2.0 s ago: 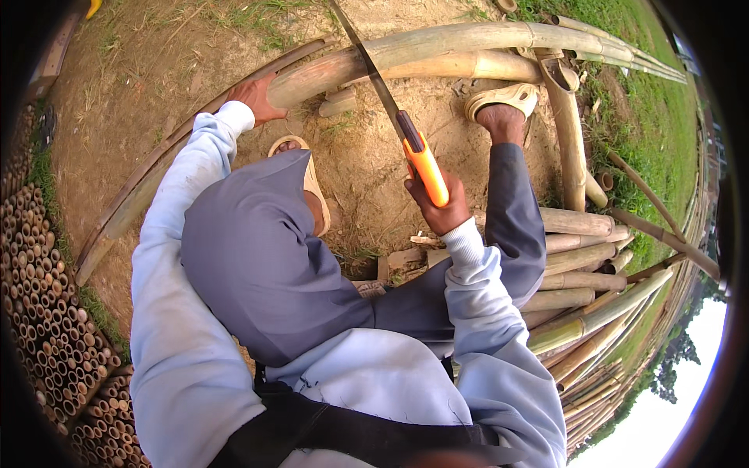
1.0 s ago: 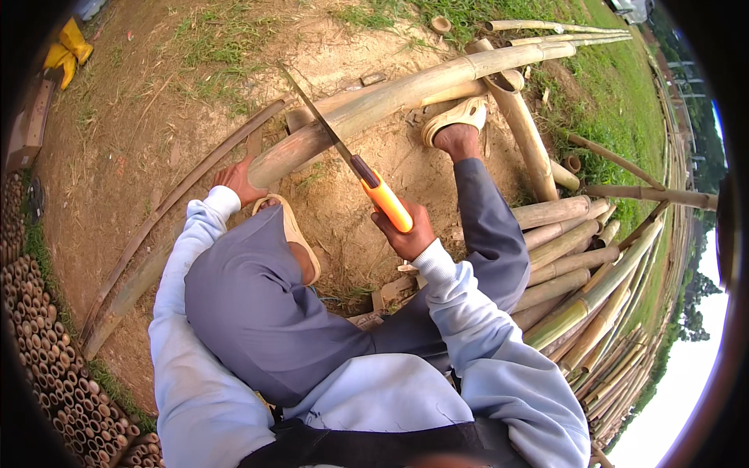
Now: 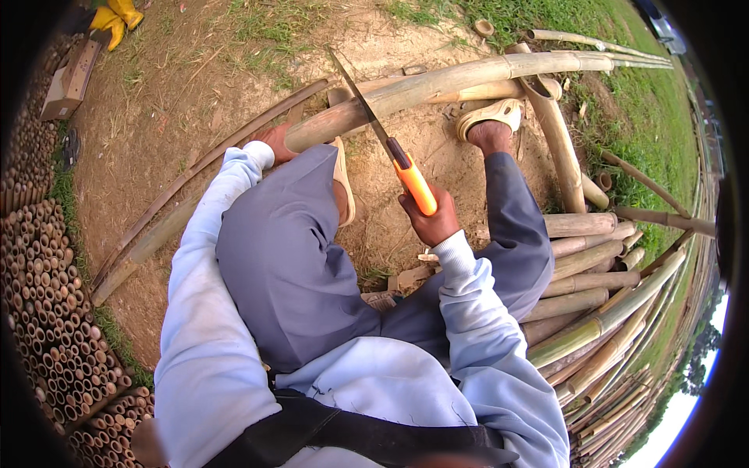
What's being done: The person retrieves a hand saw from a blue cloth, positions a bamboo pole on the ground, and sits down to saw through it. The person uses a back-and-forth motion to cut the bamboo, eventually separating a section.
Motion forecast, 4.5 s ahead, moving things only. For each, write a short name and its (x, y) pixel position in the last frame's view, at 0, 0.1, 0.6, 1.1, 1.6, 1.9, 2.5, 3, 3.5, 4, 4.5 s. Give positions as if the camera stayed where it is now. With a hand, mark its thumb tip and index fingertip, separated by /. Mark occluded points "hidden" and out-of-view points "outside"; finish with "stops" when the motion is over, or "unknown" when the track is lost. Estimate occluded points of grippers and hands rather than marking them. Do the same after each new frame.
hand saw with orange handle: (389, 143) (388, 142) (389, 143) (389, 142) (389, 141) (389, 141) (378, 128) (382, 137) (390, 147) (407, 153) (385, 134)
long pale bamboo pole: (337, 121) (336, 120) (335, 120) (335, 119) (338, 117) (336, 118) (329, 99) (329, 108) (334, 110) (342, 107) (335, 108)
left hand: (302, 157)/(295, 131) (303, 158)/(294, 131) (297, 158)/(292, 135) (295, 157)/(291, 135) (300, 154)/(293, 131) (299, 156)/(290, 131) (284, 151)/(270, 117) (287, 157)/(281, 124) (288, 162)/(274, 132) (292, 156)/(282, 130) (293, 155)/(277, 132)
right hand: (400, 201)/(408, 194) (399, 201)/(407, 193) (400, 200)/(406, 189) (401, 201)/(406, 188) (400, 200)/(407, 190) (401, 202)/(408, 192) (393, 191)/(399, 180) (393, 198)/(401, 194) (404, 201)/(409, 196) (418, 215)/(424, 210) (399, 193)/(411, 196)

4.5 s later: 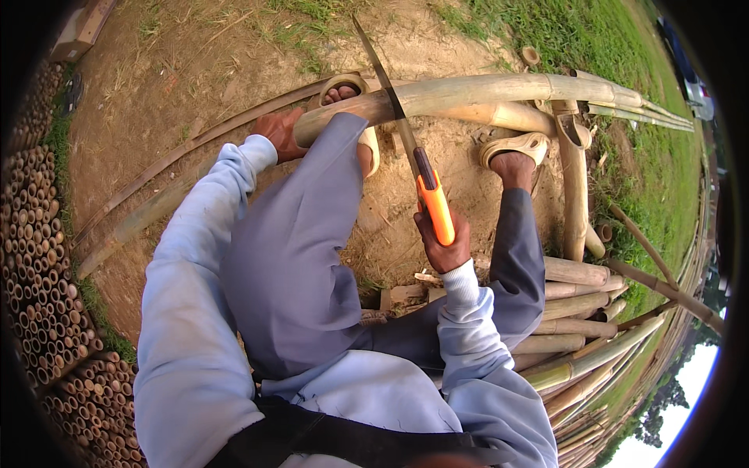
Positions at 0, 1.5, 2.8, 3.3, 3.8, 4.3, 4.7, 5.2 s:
hand saw with orange handle: (417, 154) (411, 132) (444, 240) (444, 245) (443, 240) (437, 237) (430, 201) (430, 192)
left hand: (308, 148)/(295, 119) (306, 147)/(294, 120) (294, 140)/(293, 120) (289, 134)/(293, 117) (291, 138)/(290, 119) (279, 133)/(289, 118) (286, 132)/(289, 118) (286, 137)/(290, 121)
right hand: (419, 221)/(429, 226) (419, 202)/(423, 200) (445, 293)/(449, 280) (449, 300)/(452, 285) (445, 287)/(448, 275) (437, 293)/(441, 277) (431, 265)/(437, 253) (434, 258)/(440, 255)

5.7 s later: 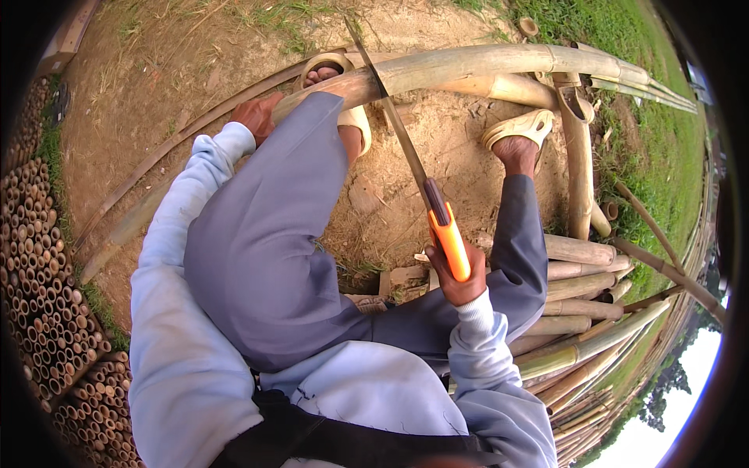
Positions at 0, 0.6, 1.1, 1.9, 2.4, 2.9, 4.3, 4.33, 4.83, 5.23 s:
hand saw with orange handle: (426, 185) (445, 227) (442, 222) (404, 127) (403, 112) (402, 120) (440, 229) (438, 217) (439, 215) (401, 118)
left hand: (270, 117)/(276, 97) (278, 119)/(278, 100) (277, 123)/(278, 97) (285, 124)/(279, 91) (287, 127)/(281, 98) (285, 127)/(279, 92) (290, 136)/(285, 99) stops
right hand: (431, 250)/(437, 242) (447, 283)/(451, 273) (441, 280)/(445, 263) (413, 197)/(421, 201) (418, 188)/(425, 190) (414, 194)/(422, 197) (440, 274)/(443, 265) (441, 274)/(444, 265) (443, 266)/(446, 253) (400, 188)/(414, 184)

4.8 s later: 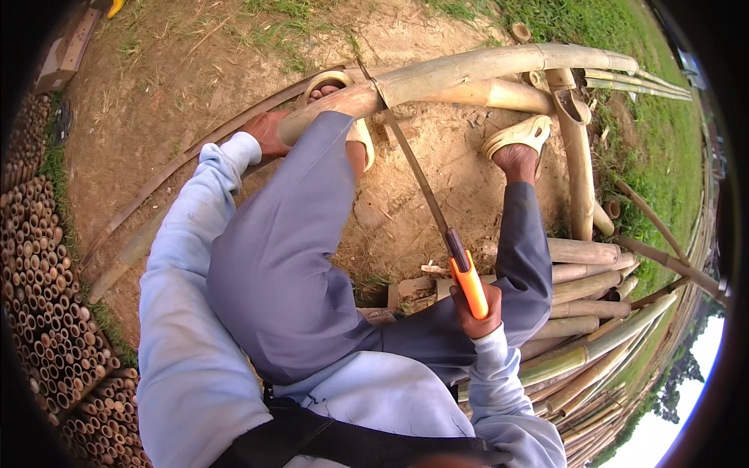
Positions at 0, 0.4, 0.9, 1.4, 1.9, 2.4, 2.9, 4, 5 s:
hand saw with orange handle: (444, 227) (402, 133) (400, 130) (398, 130) (396, 128) (402, 133) (400, 135) (396, 122) (413, 165)
left hand: (297, 151)/(289, 122) (295, 154)/(282, 115) (287, 131)/(284, 114) (275, 130)/(279, 109) (274, 128)/(280, 107) (294, 144)/(284, 118) (289, 145)/(281, 121) (288, 147)/(282, 118) (283, 137)/(280, 118)
right hand: (450, 276)/(452, 263) (404, 203)/(418, 197) (409, 192)/(419, 187) (400, 198)/(414, 194) (407, 190)/(413, 187) (414, 193)/(419, 197) (410, 196)/(417, 199) (406, 188)/(412, 189) (421, 227)/(427, 222)

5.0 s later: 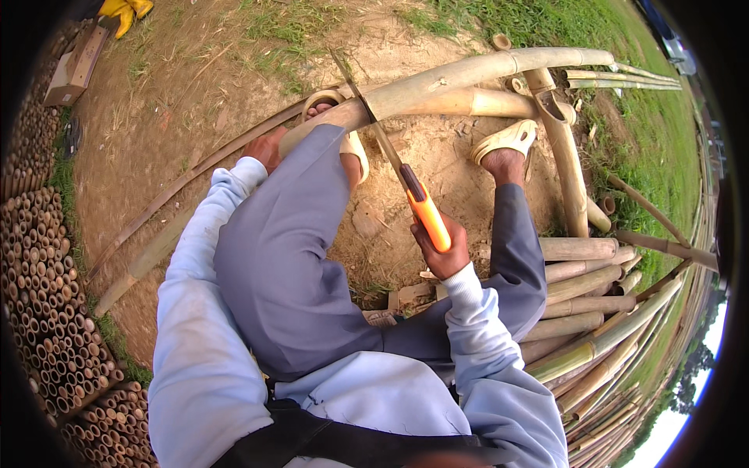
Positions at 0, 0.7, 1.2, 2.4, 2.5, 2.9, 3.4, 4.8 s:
hand saw with orange handle: (403, 171) (435, 235) (425, 214) (435, 231) (419, 196) (428, 220) (386, 139) (389, 141)
right hand: (414, 228)/(419, 224) (446, 293)/(447, 277) (438, 275)/(440, 262) (451, 285)/(451, 265) (435, 247)/(436, 231) (438, 274)/(441, 252) (399, 201)/(403, 190) (403, 202)/(408, 196)

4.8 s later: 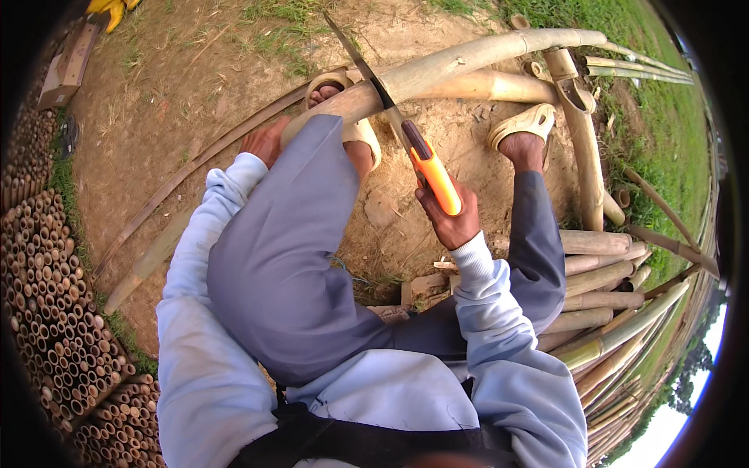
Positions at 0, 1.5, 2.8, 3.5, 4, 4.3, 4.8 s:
hand saw with orange handle: (405, 129) hidden (460, 199) (438, 172) (449, 178) (545, 190) (611, 309)
long pale bamboo pole: (355, 102) (365, 108) (366, 119) (361, 117) (359, 117) (358, 109) (312, 116)
left hand: (285, 143)/(284, 125) (309, 145)/(305, 125) (303, 148)/(299, 138) (301, 155)/(296, 140) (299, 158)/(293, 141) (297, 146)/(292, 129) (300, 136)/(294, 114)

